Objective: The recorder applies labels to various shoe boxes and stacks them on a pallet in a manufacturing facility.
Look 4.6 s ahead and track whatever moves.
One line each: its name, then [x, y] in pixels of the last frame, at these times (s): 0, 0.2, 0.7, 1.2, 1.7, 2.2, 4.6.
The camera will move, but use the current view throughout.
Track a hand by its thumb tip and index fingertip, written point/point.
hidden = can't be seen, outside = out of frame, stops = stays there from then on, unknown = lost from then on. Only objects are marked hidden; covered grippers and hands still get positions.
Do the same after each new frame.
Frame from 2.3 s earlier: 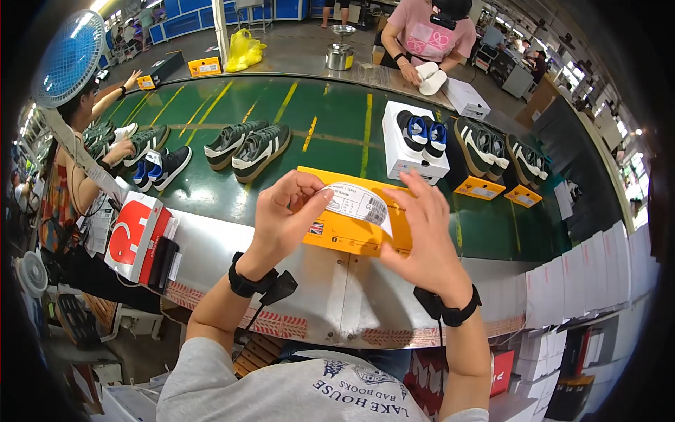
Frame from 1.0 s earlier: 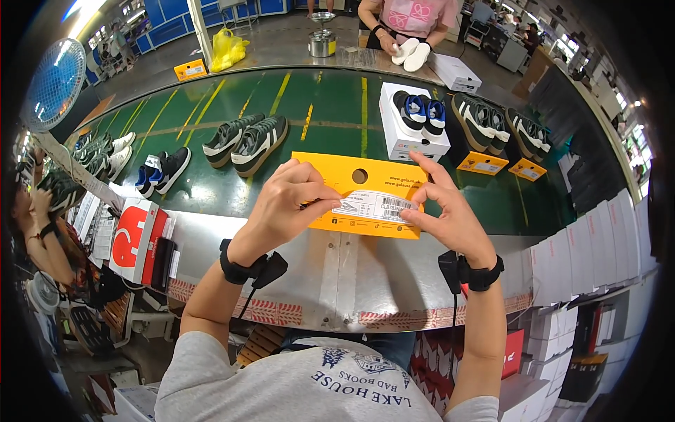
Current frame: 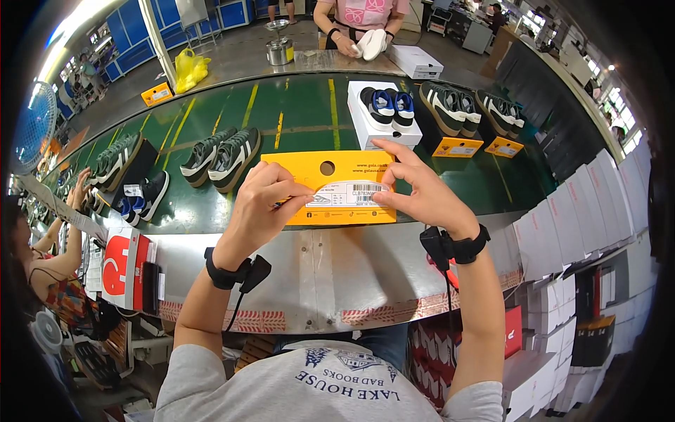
black and orange shoe box: [329, 189] [335, 188] [374, 187] [399, 178] [395, 196] [365, 139] [365, 139]
white barcode label: [346, 194] [352, 193] [378, 197] [411, 187] [412, 202] [374, 157] [374, 157]
left hand: [303, 199]/[305, 193] [308, 199]/[311, 191] [338, 197]/[329, 159] [337, 166]/[339, 147] [364, 185]/[347, 157] [293, 181]/[286, 165] [315, 219]/[310, 207]
right hand: [378, 200]/[395, 195] [385, 198]/[402, 193] [411, 196]/[423, 174] [337, 215]/[342, 172] [441, 210]/[449, 183] [369, 197]/[379, 168] unknown

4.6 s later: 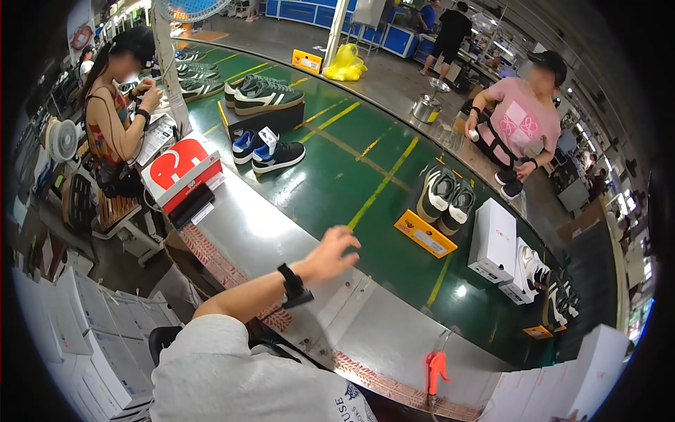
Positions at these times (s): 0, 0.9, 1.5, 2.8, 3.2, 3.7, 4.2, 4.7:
white GEOX shoe box: hidden [379, 317] [367, 247] [379, 243] stops
black and white barcode label: [268, 138] [277, 140] [359, 230] [375, 241] [373, 248] stops
left hand: [352, 256]/[356, 244] [273, 137]/[270, 129] [341, 212]/[340, 200] [363, 219]/[364, 215] [351, 228]/[358, 225] stops

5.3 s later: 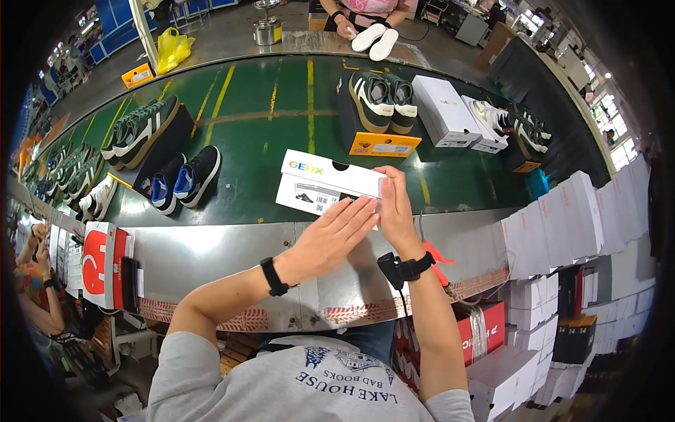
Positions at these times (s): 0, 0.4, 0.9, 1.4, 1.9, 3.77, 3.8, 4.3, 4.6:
white GEOX shoe box: [329, 187] [332, 184] [331, 192] [301, 109] stops
black and white barcode label: [325, 199] [339, 196] [326, 204] [302, 131] stops
pair of black and blue sneakers: [185, 179] [185, 179] [185, 179] [191, 177] [194, 187] [299, 88] stops
black and orange shoe box: [154, 151] [154, 151] [154, 151] [154, 151] [154, 151] [154, 151] [154, 151] [174, 158] [180, 149]
pair of green striped sneakers: [140, 131] [140, 131] [140, 131] [140, 131] [140, 131] [140, 131] [140, 131] [163, 129] [172, 121]
left hand: [353, 239]/[371, 211] [307, 219]/[320, 189] [283, 214]/[278, 186] [206, 195]/[194, 177] [207, 209]/[199, 202] [290, 157]/[286, 136] [277, 157]/[272, 138] [155, 169]/[151, 179] [179, 158]/[178, 166]
right hand: [389, 180]/[378, 172] [383, 172]/[376, 165] [363, 201]/[381, 179] [310, 227]/[303, 208] [352, 239]/[348, 229] [349, 234]/[342, 235] [350, 234]/[343, 235] stops

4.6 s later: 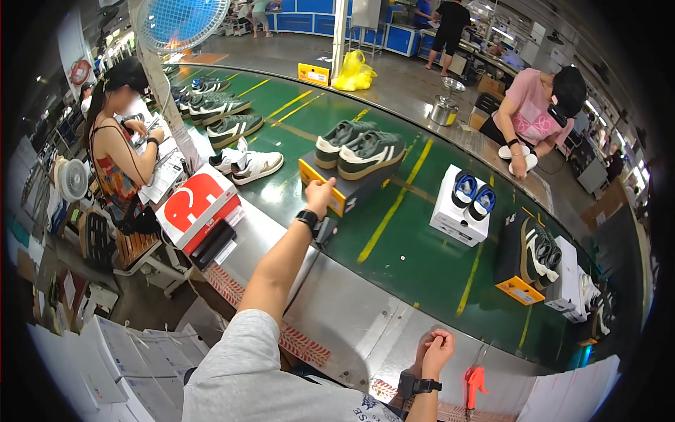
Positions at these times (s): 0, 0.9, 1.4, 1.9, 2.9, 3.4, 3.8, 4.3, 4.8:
black and orange shoe box: [348, 177] [393, 192] stops
pair of green striped sneakers: [359, 149] [406, 161] stops
white GEOX shoe box: hidden hidden [598, 384] [600, 370] [408, 315] [390, 269] [378, 263] [374, 252] [376, 253]
black and white barcode label: [242, 146] [242, 146] [242, 146] [242, 146] [252, 154] [285, 158] [375, 254] [382, 251] [375, 263]
left hand: [332, 178]/[324, 182] [372, 217]/[373, 212] [366, 264]/[369, 267] [369, 269]/[375, 273] [248, 150]/[252, 155] [279, 152]/[271, 145] [368, 247]/[364, 217] [369, 237]/[365, 226] [346, 244]/[346, 239]
right hand: [440, 335]/[435, 334] [485, 347]/[487, 342] unknown

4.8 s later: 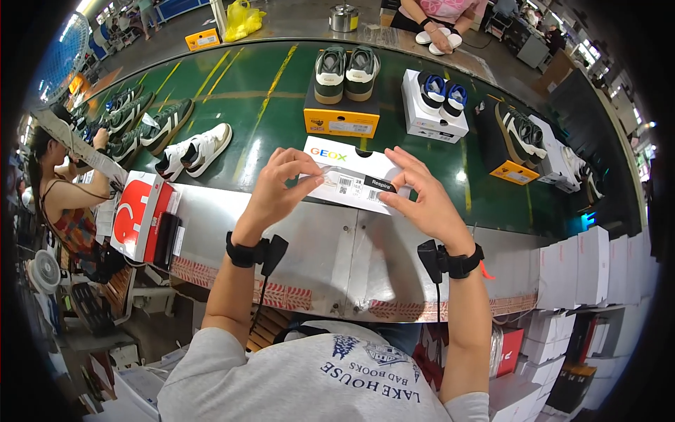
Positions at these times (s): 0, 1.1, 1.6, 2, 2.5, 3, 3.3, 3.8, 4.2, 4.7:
white GEOX shoe box: [353, 175] [350, 177] [350, 177] [356, 178] [348, 176] [371, 171] [466, 196] [451, 189] [451, 209] [449, 239]
black and white barcode label: [356, 187] [349, 192] [351, 193] [354, 194] [342, 186] [372, 183] [504, 208] [484, 205] [478, 252] [467, 299]
left hand: [316, 178]/[315, 173] [316, 189]/[320, 183] [317, 188]/[320, 182] [316, 191]/[311, 174] [376, 226]/[394, 197] [280, 203]/[276, 176] [318, 159]/[316, 138] [409, 177]/[424, 153] [400, 175]/[409, 152] [436, 199]/[437, 178]
right hand: [384, 197]/[399, 195] [384, 202]/[398, 199] [387, 201]/[401, 199] [395, 190]/[407, 179] [401, 164]/[397, 146] [392, 186]/[414, 149] [448, 198]/[468, 164] [450, 202]/[466, 168] [445, 233]/[460, 203] outside

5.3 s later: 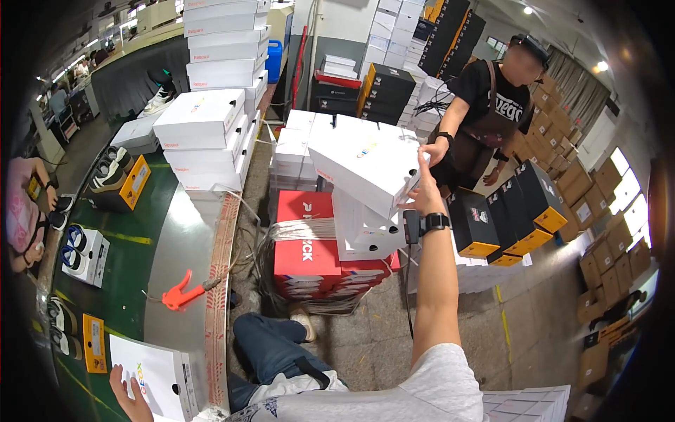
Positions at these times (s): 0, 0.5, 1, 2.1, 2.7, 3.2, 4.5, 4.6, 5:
white GEOX shoe box: [153, 378] [154, 378] [153, 378] [143, 382] [146, 386] [133, 386] [91, 369] stops
black and white barcode label: [191, 382] [192, 383] [188, 381] hidden hidden hidden [112, 382] stops
white GEOX shoe box: [365, 167] [370, 168] [349, 177] [219, 321] [232, 315] [215, 352] [203, 325] [202, 326] [173, 365]
left hand: [130, 379]/[117, 367] [133, 378]/[120, 364] [142, 373]/[133, 357] [209, 333]/[206, 310] [210, 385]/[180, 358] [179, 388]/[149, 369] [133, 362]/[159, 348] [134, 364]/[157, 349] outside
right hand: [422, 155]/[422, 177] [401, 183]/[404, 190] [398, 205]/[392, 199] [351, 291]/[340, 268] [343, 292]/[334, 287] [330, 291]/[318, 282] [266, 282]/[246, 282] [268, 285]/[246, 285] [271, 292]/[255, 288]

